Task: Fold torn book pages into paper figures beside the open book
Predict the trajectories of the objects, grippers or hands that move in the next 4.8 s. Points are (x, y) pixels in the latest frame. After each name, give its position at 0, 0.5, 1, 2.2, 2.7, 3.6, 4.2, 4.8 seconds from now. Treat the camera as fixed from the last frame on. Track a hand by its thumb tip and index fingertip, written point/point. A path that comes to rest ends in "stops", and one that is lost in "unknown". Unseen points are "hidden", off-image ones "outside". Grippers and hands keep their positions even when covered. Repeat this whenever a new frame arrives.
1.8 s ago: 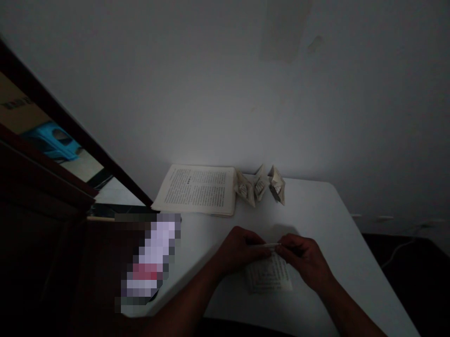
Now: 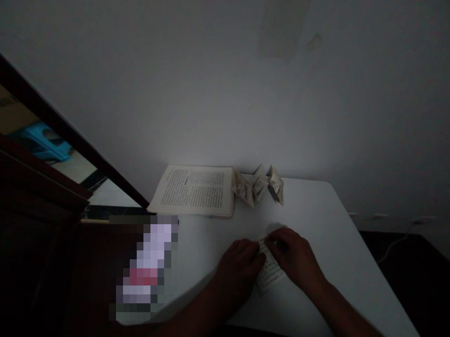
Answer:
partly folded printed book page: (266, 265) (267, 265) (266, 266) (263, 262) (263, 261) (266, 256) stops
left hand: (262, 267)/(266, 261) (258, 264)/(265, 258) (257, 263)/(268, 250) (245, 262)/(248, 259) (251, 277)/(251, 256) (250, 242)/(250, 230) (241, 277)/(259, 260) (248, 270)/(256, 259)
right hand: (269, 242)/(269, 244) (272, 233)/(269, 233) (271, 257)/(266, 240) (268, 285)/(262, 246) (269, 296)/(262, 244) (285, 249)/(279, 254) (281, 246)/(278, 245) (293, 262)/(280, 250)

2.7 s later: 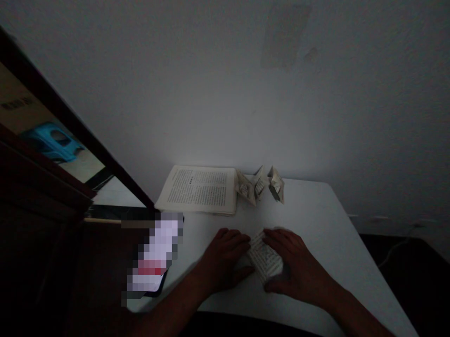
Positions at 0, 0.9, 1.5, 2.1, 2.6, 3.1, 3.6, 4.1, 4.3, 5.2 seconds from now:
partly folded printed book page: (266, 256) (269, 250) (267, 249) (269, 252) (267, 249) (264, 243) (263, 239) stops
left hand: (254, 269)/(254, 250) (254, 236)/(253, 226) (245, 270)/(261, 254) (251, 264)/(258, 254) (251, 258)/(257, 255) (248, 250)/(250, 251) (247, 241)/(245, 248) (247, 240)/(242, 242) stops
right hand: (271, 289)/(264, 240) (286, 242)/(280, 248) (283, 241)/(280, 241) (294, 257)/(281, 245) (288, 260)/(278, 251) (284, 260)/(276, 253) (281, 248)/(277, 251) (278, 244)/(279, 252) (278, 243)/(279, 250) (277, 241)/(279, 248)

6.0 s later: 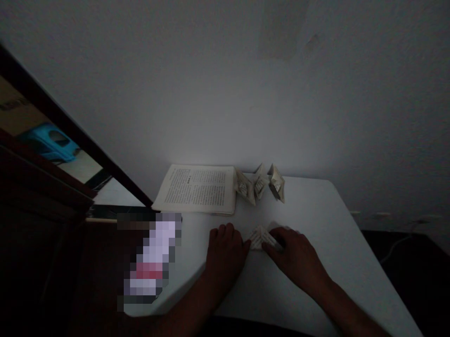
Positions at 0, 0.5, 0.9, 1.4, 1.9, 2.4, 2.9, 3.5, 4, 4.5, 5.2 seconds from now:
left hand: (246, 241)/(239, 242) (246, 241)/(239, 243) (245, 240)/(239, 242) (245, 240)/(239, 244) (262, 246)/(245, 240) (248, 244)/(237, 237) (235, 245)/(227, 244) (259, 247)/(263, 248) (260, 247)/(265, 243) stops
right hand: (267, 244)/(270, 241) (267, 244)/(271, 239) (266, 245)/(261, 230) (267, 246)/(262, 230) (267, 246)/(261, 230) (267, 246)/(262, 231) (268, 246)/(262, 231) (268, 246)/(263, 230) (271, 248)/(264, 231) (273, 249)/(267, 233) (276, 249)/(269, 232)

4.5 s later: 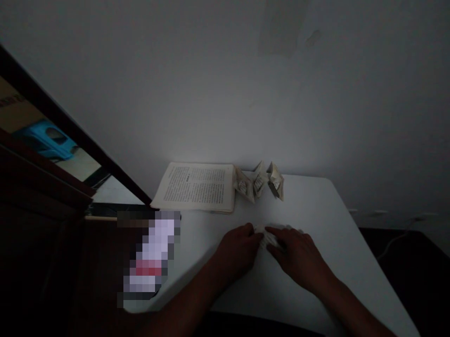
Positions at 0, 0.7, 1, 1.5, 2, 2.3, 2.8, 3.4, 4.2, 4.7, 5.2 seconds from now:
partly folded printed book page: (264, 239) (265, 239) (265, 240) (266, 240) (267, 234) (272, 222) (270, 243) (272, 235) (267, 224) (270, 216) (265, 232)
left hand: (259, 245)/(263, 241) (258, 245)/(263, 240) (258, 246)/(262, 238) (258, 248)/(263, 240) (262, 247)/(264, 235) (272, 228)/(271, 231) (274, 235)/(265, 241) (268, 228)/(261, 235) (268, 223)/(261, 228) (267, 223)/(269, 223) (264, 223)/(261, 234)
right hand: (271, 247)/(265, 230) (274, 246)/(268, 230) (277, 246)/(271, 228) (281, 249)/(273, 231) (282, 238)/(274, 233) (280, 226)/(277, 215) (276, 223)/(281, 235) (274, 221)/(271, 228) (270, 225)/(272, 233) (275, 219)/(275, 229) (270, 224)/(270, 236)

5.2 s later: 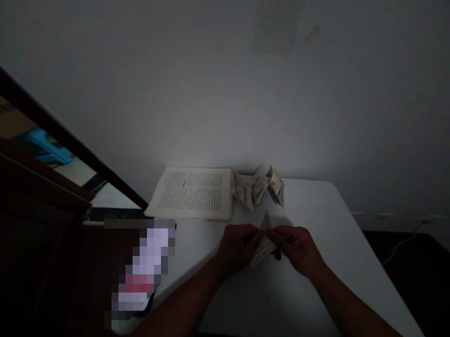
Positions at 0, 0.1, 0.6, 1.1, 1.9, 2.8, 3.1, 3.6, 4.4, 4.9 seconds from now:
partly folded printed book page: (264, 243) (263, 242) (262, 244) (267, 255) (267, 262) (264, 256) (262, 254) (262, 247) (263, 232) (267, 240)
left hand: (262, 233)/(260, 245) (261, 232)/(259, 244) (262, 230)/(248, 245) (265, 235)/(256, 248) (265, 236)/(264, 238) (264, 235)/(263, 237) (264, 237)/(262, 239) (262, 233)/(261, 240) (260, 226)/(256, 246) (261, 238)/(261, 220)
right hand: (269, 234)/(269, 248) (269, 235)/(270, 251) (269, 236)/(269, 248) (268, 237)/(267, 239) (265, 239)/(264, 240) (268, 238)/(267, 236) (267, 239)/(265, 239) (268, 236)/(265, 237) (269, 240)/(268, 245) (277, 237)/(264, 232)

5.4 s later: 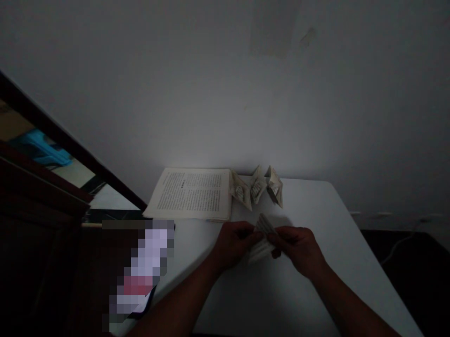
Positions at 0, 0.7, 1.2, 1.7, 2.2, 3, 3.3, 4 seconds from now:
partly folded printed book page: (262, 240) (257, 249) (258, 248) (262, 242) stops
left hand: (262, 235)/(259, 241) (259, 230)/(258, 242) (254, 224)/(258, 227) (260, 232)/(262, 224) (265, 244)/(265, 223) (265, 243)/(264, 221) stops
right hand: (268, 240)/(264, 241) (265, 238)/(260, 242) (265, 238)/(262, 242) (267, 231)/(265, 230) (260, 249)/(256, 228) (261, 249)/(256, 228) (263, 249)/(257, 225) (269, 243)/(258, 220)

